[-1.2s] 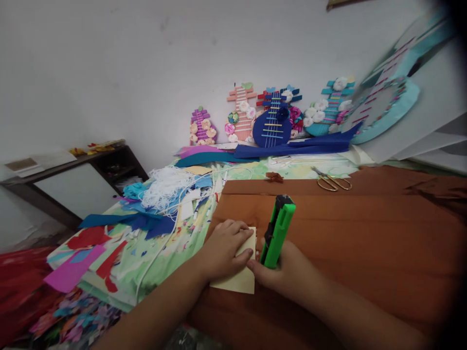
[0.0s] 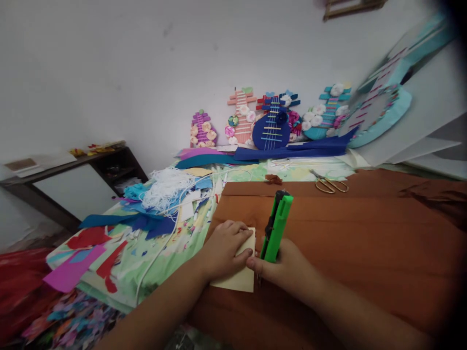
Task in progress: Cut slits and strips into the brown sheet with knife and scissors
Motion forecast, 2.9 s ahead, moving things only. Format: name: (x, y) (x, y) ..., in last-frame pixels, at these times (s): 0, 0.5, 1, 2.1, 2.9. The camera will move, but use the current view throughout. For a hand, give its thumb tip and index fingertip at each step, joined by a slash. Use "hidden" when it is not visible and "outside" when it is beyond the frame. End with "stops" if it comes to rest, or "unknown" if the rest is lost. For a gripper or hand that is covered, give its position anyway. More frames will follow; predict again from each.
green utility knife: (276, 229) (273, 234) (297, 224) (421, 216) (466, 251)
pale yellow card: (238, 269) (237, 271) (237, 269) (180, 252) (157, 246)
left hand: (250, 250)/(256, 237) (250, 250)/(255, 236) (248, 250)/(254, 236) (174, 273)/(179, 244) (165, 283)/(163, 253)
right hand: (247, 262)/(256, 266) (249, 261)/(262, 269) (256, 241)/(271, 248) (379, 225)/(393, 227) unknown

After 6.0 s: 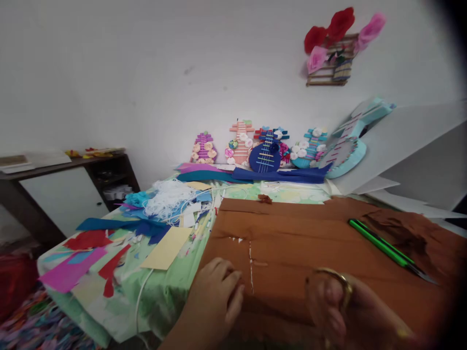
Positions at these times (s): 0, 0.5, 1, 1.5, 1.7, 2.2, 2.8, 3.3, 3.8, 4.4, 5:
gold-handled scissors: (330, 297) (268, 251) (259, 259) (253, 267) (254, 272) (261, 283) (258, 291) (260, 290) (263, 290) (259, 302) (250, 298)
left hand: (239, 287)/(244, 278) (241, 311)/(246, 281) (240, 307)/(246, 283) (232, 310)/(246, 282) (233, 310)/(246, 281) (236, 309)/(246, 283) (235, 296)/(246, 284) (236, 299)/(246, 283) (236, 304)/(245, 282) (234, 307)/(245, 283) (238, 310)/(246, 281)
right hand: (387, 312)/(328, 299) (282, 211)/(272, 227) (262, 219)/(264, 235) (251, 230)/(254, 245) (250, 240)/(253, 257) (292, 265)/(271, 255) (283, 272)/(265, 263) (272, 259)/(261, 259) (271, 258)/(262, 258) (265, 283)/(258, 271) (241, 307)/(246, 300)

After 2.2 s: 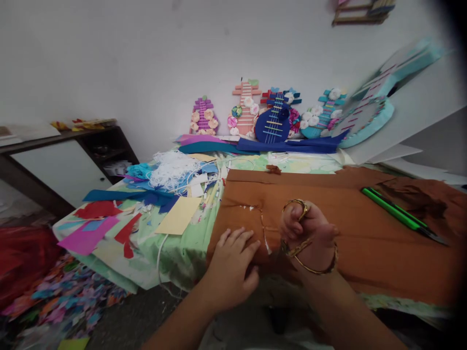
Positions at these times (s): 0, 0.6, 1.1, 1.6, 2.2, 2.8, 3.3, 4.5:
gold-handled scissors: (298, 245) (293, 251) (290, 250) (290, 250) (288, 261) (273, 257) (376, 254) (253, 198)
left hand: (253, 266)/(262, 246) (251, 257)/(261, 246) (252, 259)/(261, 246) (252, 263)/(260, 245) (251, 265)/(260, 246) (254, 267)/(261, 244) (265, 284)/(261, 244) (276, 239)/(254, 213)
right hand: (335, 226)/(297, 219) (320, 234)/(290, 227) (301, 222)/(282, 223) (298, 222)/(283, 223) (292, 245)/(280, 234) (265, 266)/(266, 260) (430, 217)/(365, 211) (247, 201)/(254, 191)

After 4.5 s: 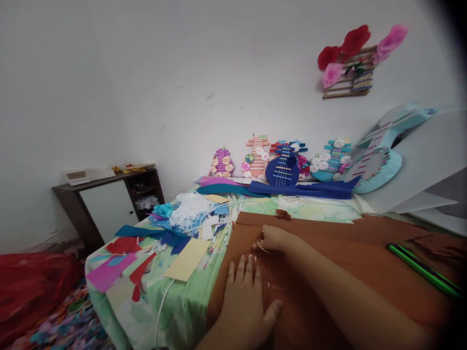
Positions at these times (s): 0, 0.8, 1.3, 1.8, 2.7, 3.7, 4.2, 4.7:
gold-handled scissors: (260, 245) (271, 232) (314, 263) (315, 272) (302, 291) (296, 300) (309, 296) (296, 278)
left hand: (281, 300)/(259, 263) (270, 320)/(264, 287) (256, 323)/(262, 311) (251, 313)/(259, 306) (249, 306)/(255, 300) (251, 311)/(259, 309) (247, 310)/(255, 305) (245, 300)/(253, 294)
right hand: (254, 248)/(262, 238) (270, 236)/(272, 231) (325, 281)/(310, 278) (336, 297)/(336, 304) (310, 300)/(316, 301) (309, 315)/(299, 297) (313, 320)/(310, 288) (304, 286)/(301, 277)

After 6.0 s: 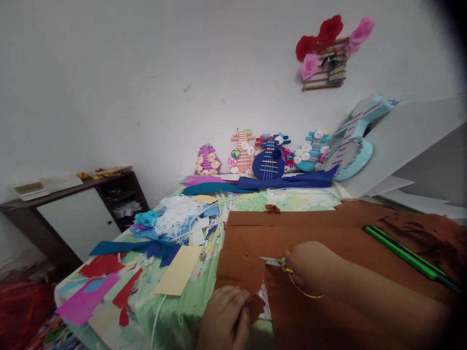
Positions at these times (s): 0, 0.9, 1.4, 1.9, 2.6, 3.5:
gold-handled scissors: (286, 267) (276, 255) (272, 252) (286, 256) (265, 250) (255, 249)
small brown sheet piece: (239, 282) (233, 257) (232, 256) (228, 251) (219, 257) (215, 267)
left hand: (243, 306)/(253, 298) (236, 296)/(250, 290) (237, 291)/(249, 290) (237, 285)/(246, 285) (243, 290)/(242, 290) (238, 298)/(247, 298)
right hand: (297, 273)/(294, 268) (285, 258)/(282, 255) (278, 254)/(277, 254) (292, 257)/(288, 257) (272, 249)/(261, 245) (260, 254)/(254, 252)

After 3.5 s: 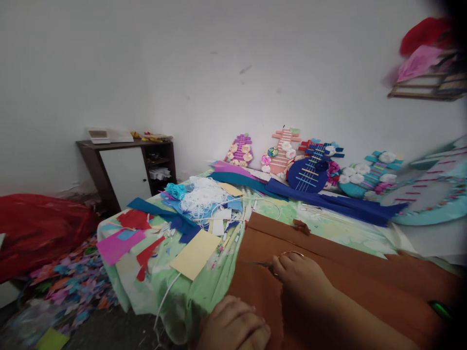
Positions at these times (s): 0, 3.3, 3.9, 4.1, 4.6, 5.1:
pale yellow card: (196, 253) (196, 253) (205, 247) (198, 254) (303, 318) (324, 338)
gold-handled scissors: (277, 266) outside (358, 313) (368, 306) (393, 330) (411, 346)
small brown sheet piece: (254, 293) outside stops
left hand: (265, 333)/(270, 331) (282, 267)/(274, 247) (207, 248)/(190, 234) (190, 247)/(183, 236) (271, 307)/(260, 284) outside
right hand: (282, 275)/(276, 269) outside (367, 332)/(371, 327) (382, 322)/(384, 327) (381, 347)/(367, 316) (329, 327)/(320, 295)

